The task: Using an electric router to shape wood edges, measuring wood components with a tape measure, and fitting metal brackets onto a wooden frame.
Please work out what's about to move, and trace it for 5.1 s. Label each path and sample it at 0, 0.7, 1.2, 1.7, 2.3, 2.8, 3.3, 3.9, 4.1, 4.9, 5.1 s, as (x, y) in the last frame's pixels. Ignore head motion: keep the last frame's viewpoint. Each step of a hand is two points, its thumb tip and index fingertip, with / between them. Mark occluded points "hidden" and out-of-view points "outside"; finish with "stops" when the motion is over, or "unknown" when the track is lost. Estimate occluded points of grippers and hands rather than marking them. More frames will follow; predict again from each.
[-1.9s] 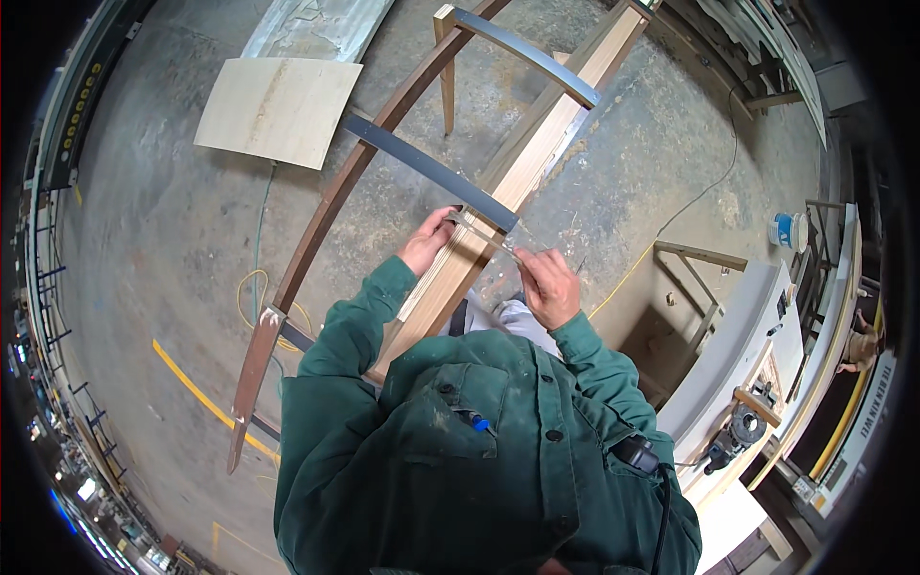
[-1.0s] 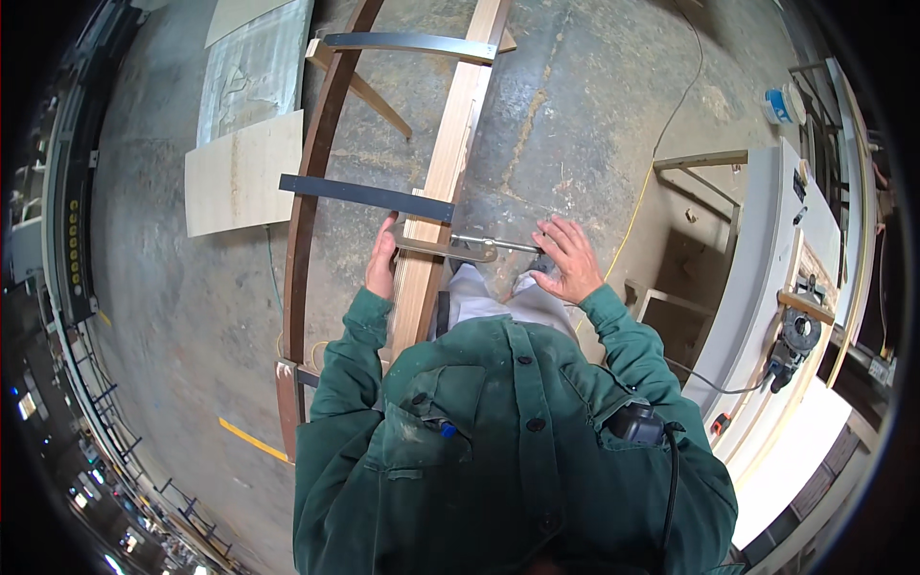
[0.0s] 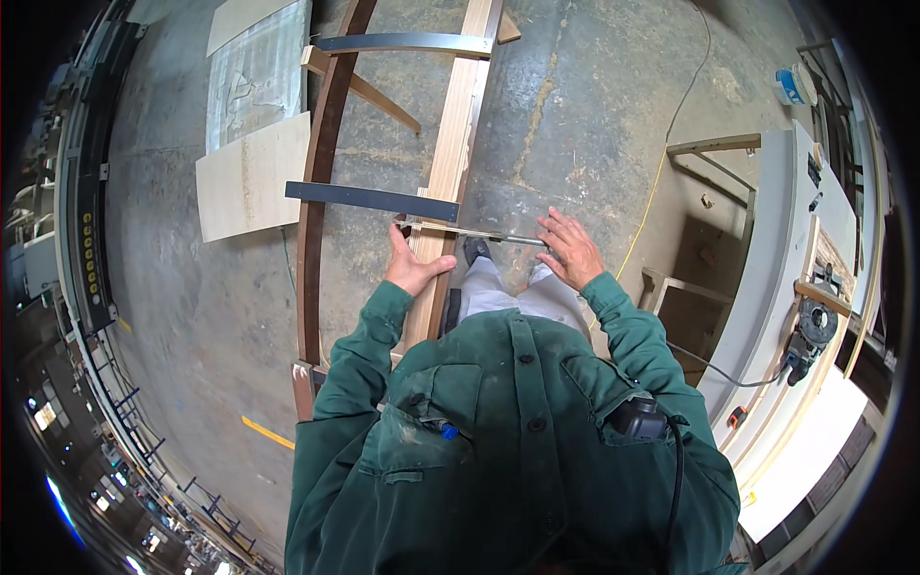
left hand: (454, 259)/(405, 216) (457, 264)/(400, 227) (458, 264)/(400, 228) (460, 261)/(403, 225) (465, 268)/(408, 231) (468, 270)/(408, 235) (462, 270)/(412, 229) (455, 268)/(395, 231) (446, 265)/(387, 241) (458, 284)/(421, 295) (452, 295)/(422, 303)
right hand: (542, 256)/(541, 235) (541, 259)/(540, 245) (548, 239)/(539, 254) (551, 201)/(552, 203) (414, 160)/(399, 122) (560, 241)/(548, 245) (553, 248)/(543, 267) (583, 215)/(583, 210) (577, 134)/(575, 122) (509, 73)/(469, 42) (507, 45)/(471, 33)

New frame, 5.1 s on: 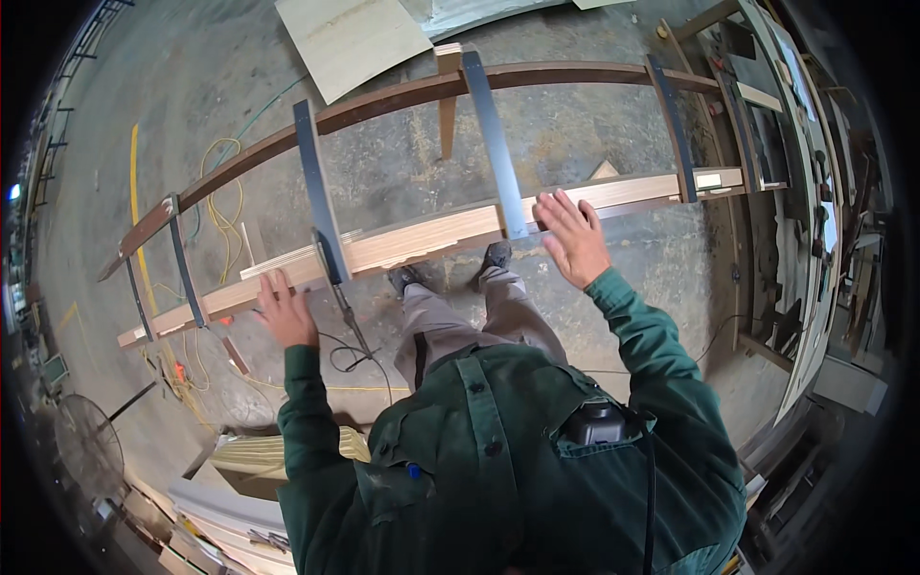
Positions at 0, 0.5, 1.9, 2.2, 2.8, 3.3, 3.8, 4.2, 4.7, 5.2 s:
left hand: (299, 289)/(279, 269) (279, 258)/(282, 253) (297, 252)/(294, 248) (291, 264)/(288, 260) (308, 231)/(301, 220) (268, 244)/(252, 234) (660, 344)/(668, 333) (717, 279)/(717, 270) (690, 260)/(687, 253) (698, 264)/(692, 254)
right hand: (547, 238)/(546, 199) (548, 179)/(551, 142) (537, 179)/(546, 184) (523, 192)/(529, 199) (570, 184)/(565, 163) (603, 367)/(602, 369) (636, 371)/(632, 367) (657, 374)/(650, 374) (715, 278)/(712, 282) (672, 206)/(672, 199)

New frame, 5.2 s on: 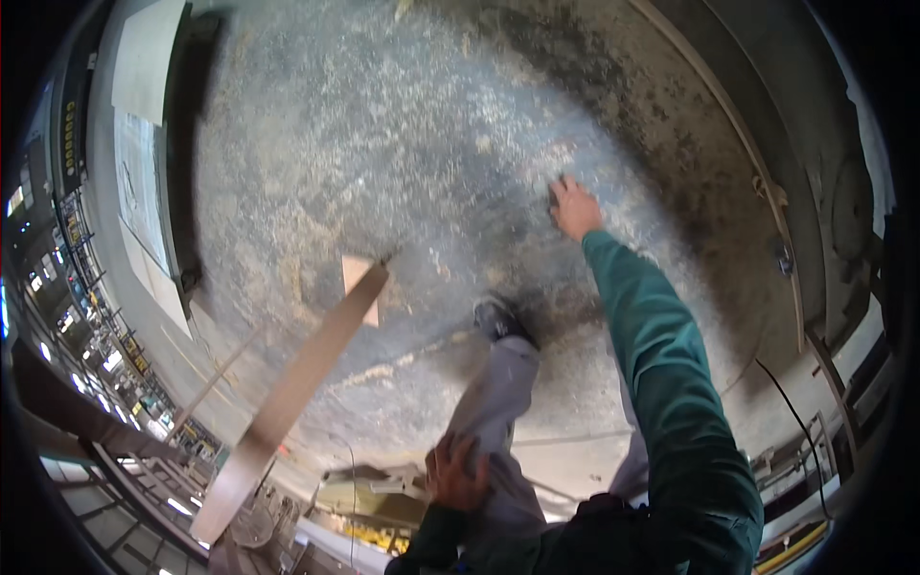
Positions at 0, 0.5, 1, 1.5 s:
small flat grey piece: (553, 198) (612, 324) hidden hidden
left hand: (485, 458)/(473, 439) (507, 435)/(494, 419) (558, 478)/(549, 439) (591, 431)/(598, 364)
right hand: (557, 206)/(555, 186) (609, 337)/(615, 320) unknown

